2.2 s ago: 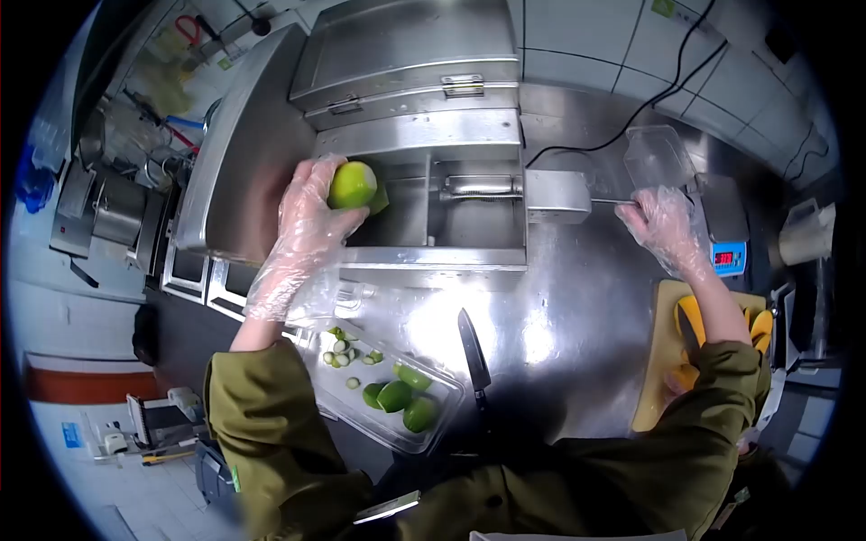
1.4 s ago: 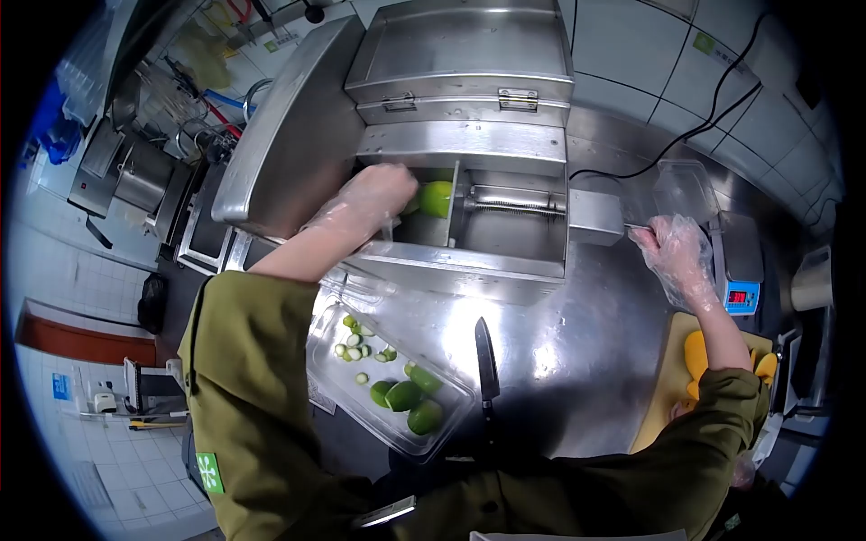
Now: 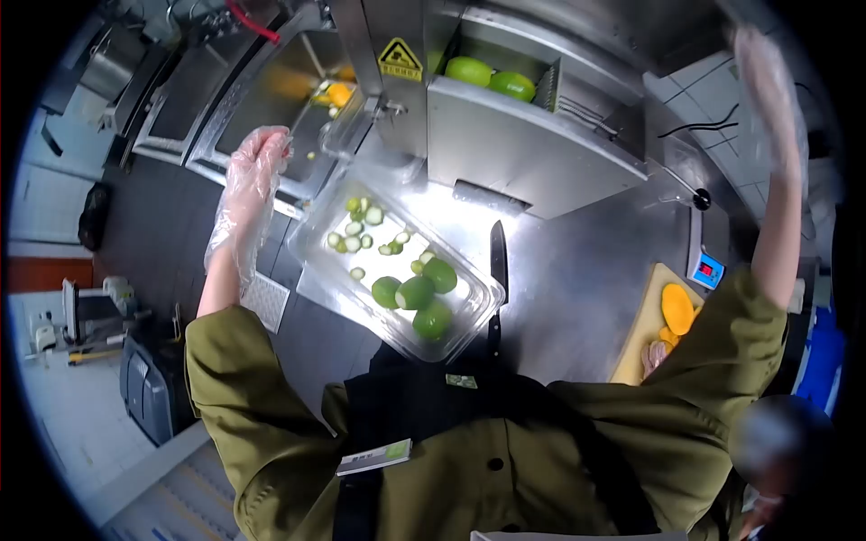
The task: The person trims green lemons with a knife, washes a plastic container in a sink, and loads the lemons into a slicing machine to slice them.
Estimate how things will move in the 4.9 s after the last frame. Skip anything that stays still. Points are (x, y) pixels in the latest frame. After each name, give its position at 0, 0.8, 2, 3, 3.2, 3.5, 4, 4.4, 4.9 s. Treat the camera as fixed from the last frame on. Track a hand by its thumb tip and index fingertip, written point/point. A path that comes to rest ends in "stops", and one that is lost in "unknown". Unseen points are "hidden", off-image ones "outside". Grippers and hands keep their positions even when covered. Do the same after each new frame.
trimmed green lemon: (415, 292) (415, 292) (414, 272) (393, 255) (399, 248) (385, 253) (355, 249) stops
hinged steel slicer lid: (643, 20) (570, 82) stops
left hand: (282, 132)/(289, 134) (345, 123)/(349, 106) (369, 261)/(385, 248) (403, 280)/(400, 242) (411, 272)/(411, 229) (394, 258)/(396, 229) (370, 263)/(361, 233) (350, 250)/(347, 218) (352, 262)/(347, 222)
right hand: (718, 59)/(715, 58) (682, 121)/(684, 105) (412, 293)/(414, 269) (422, 328)/(431, 320) (422, 323)/(427, 316) (419, 310)/(420, 305) (419, 321)/(424, 313) (431, 300)/(443, 297) (521, 198)/(529, 176)

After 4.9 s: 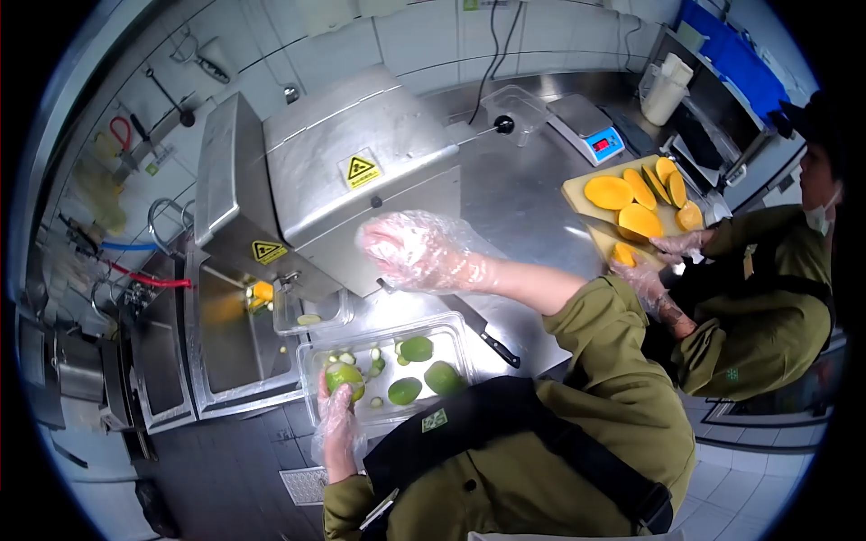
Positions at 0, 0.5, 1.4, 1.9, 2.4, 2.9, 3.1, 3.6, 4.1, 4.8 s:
left hand: (345, 386)/(326, 366) (348, 384)/(339, 364) (336, 375)/(343, 366) (335, 373)/(346, 363) (333, 374)/(346, 365) (328, 370)/(347, 364) (334, 375)/(342, 364) (339, 381)/(343, 367) (336, 372)/(343, 361) (325, 370)/(337, 361)
right hand: (382, 261)/(371, 246) (373, 219)/(365, 212) (375, 215)/(370, 204) (375, 215)/(374, 205) (373, 216)/(372, 207) (374, 217)/(370, 207) (376, 219)/(369, 209) (370, 220)/(365, 211) (371, 219)/(367, 210) (384, 226)/(370, 214)

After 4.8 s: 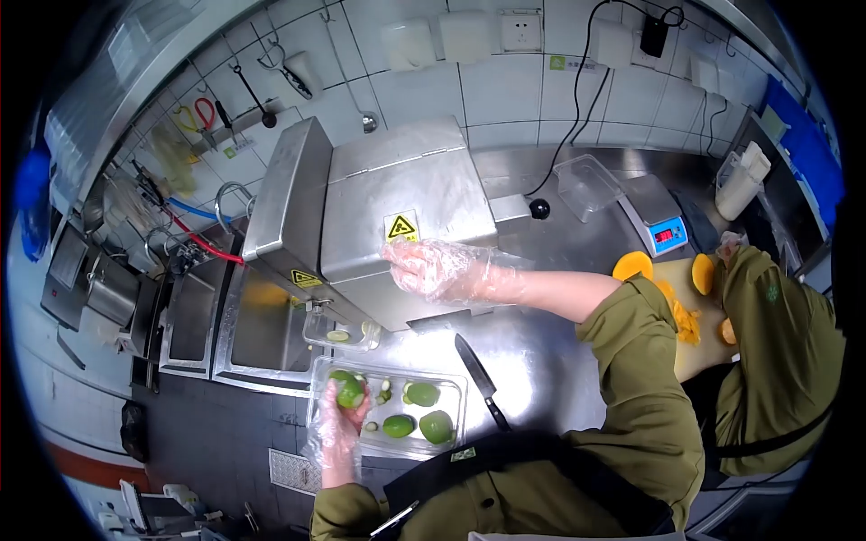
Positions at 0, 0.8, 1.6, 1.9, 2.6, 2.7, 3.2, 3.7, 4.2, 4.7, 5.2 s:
trimmed green lemon: (348, 390) (334, 304) (365, 246) (365, 247) (366, 248) (366, 248) (366, 248) (373, 248) (381, 249) hidden hidden
trimmed green lemon: (398, 426) (398, 426) (398, 426) (398, 426) (407, 408) (393, 375) (359, 212) (406, 240) stops
hinged steel slicer lid: (406, 214) (390, 128) (398, 132) stops
slicer pusher rod with black knob: (539, 208) hidden (574, 198) (568, 199) (544, 209) (544, 210) (575, 198) (571, 202) (563, 203) (553, 207) (566, 205)
left hand: (330, 383)/(344, 378) (364, 306)/(325, 262) (368, 250)/(371, 217) (373, 248)/(379, 234) (409, 415)/(406, 391) (401, 386)/(390, 352) (371, 226)/(350, 196) (396, 252)/(399, 231) (368, 246)/(372, 240) (374, 234)/(375, 233) (385, 240)/(384, 229)
right hand: (411, 281)/(401, 268) (389, 89)/(398, 84) (574, 208)/(573, 202) (568, 209)/(566, 202) (545, 215)/(534, 186) (539, 218)/(528, 186) (564, 208)/(569, 202) (561, 209)/(572, 205) (554, 209)/(565, 206) (541, 210)/(544, 207) (552, 209)/(566, 209)

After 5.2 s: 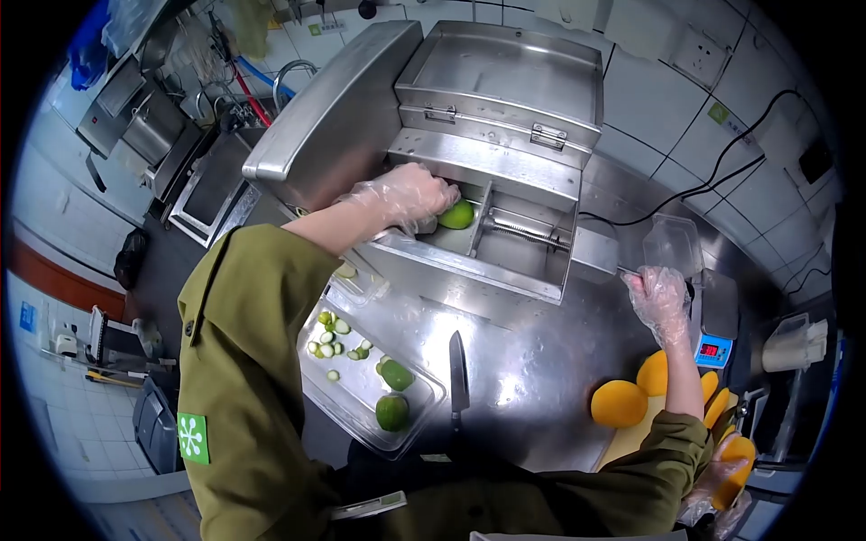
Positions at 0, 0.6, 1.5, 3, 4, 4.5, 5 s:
trimmed green lemon: (456, 214) (456, 214) (457, 222) (432, 211) hidden hidden hidden
hinged steel slicer lid: (503, 74) (503, 74) (503, 74) (504, 69) (488, 193) stops
slicer pusher rod with black knob: (647, 280) (646, 277) (653, 279) (679, 291) stops
left hand: (431, 208)/(436, 194) (437, 213)/(437, 207) (441, 230)/(446, 198) (298, 217)/(307, 222) (348, 237)/(346, 236) unknown
right hand: (631, 275)/(644, 283) (631, 275)/(643, 279) (631, 277)/(651, 283) (641, 96)/(652, 114) (595, 324)/(601, 308) unknown

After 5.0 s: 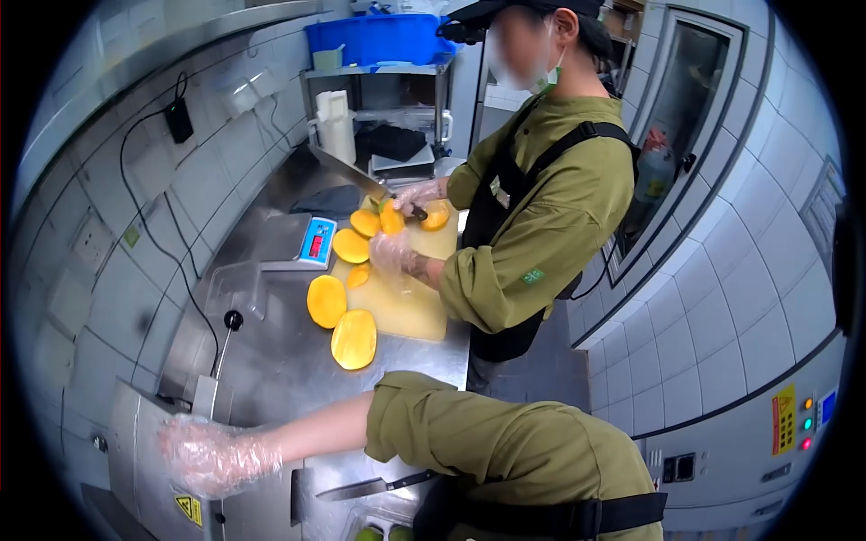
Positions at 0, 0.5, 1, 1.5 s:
left hand: outside outside outside outside/(395, 535)
right hand: (195, 478)/(179, 465) (182, 461)/(167, 456) (186, 471)/(172, 465) (188, 490)/(174, 480)

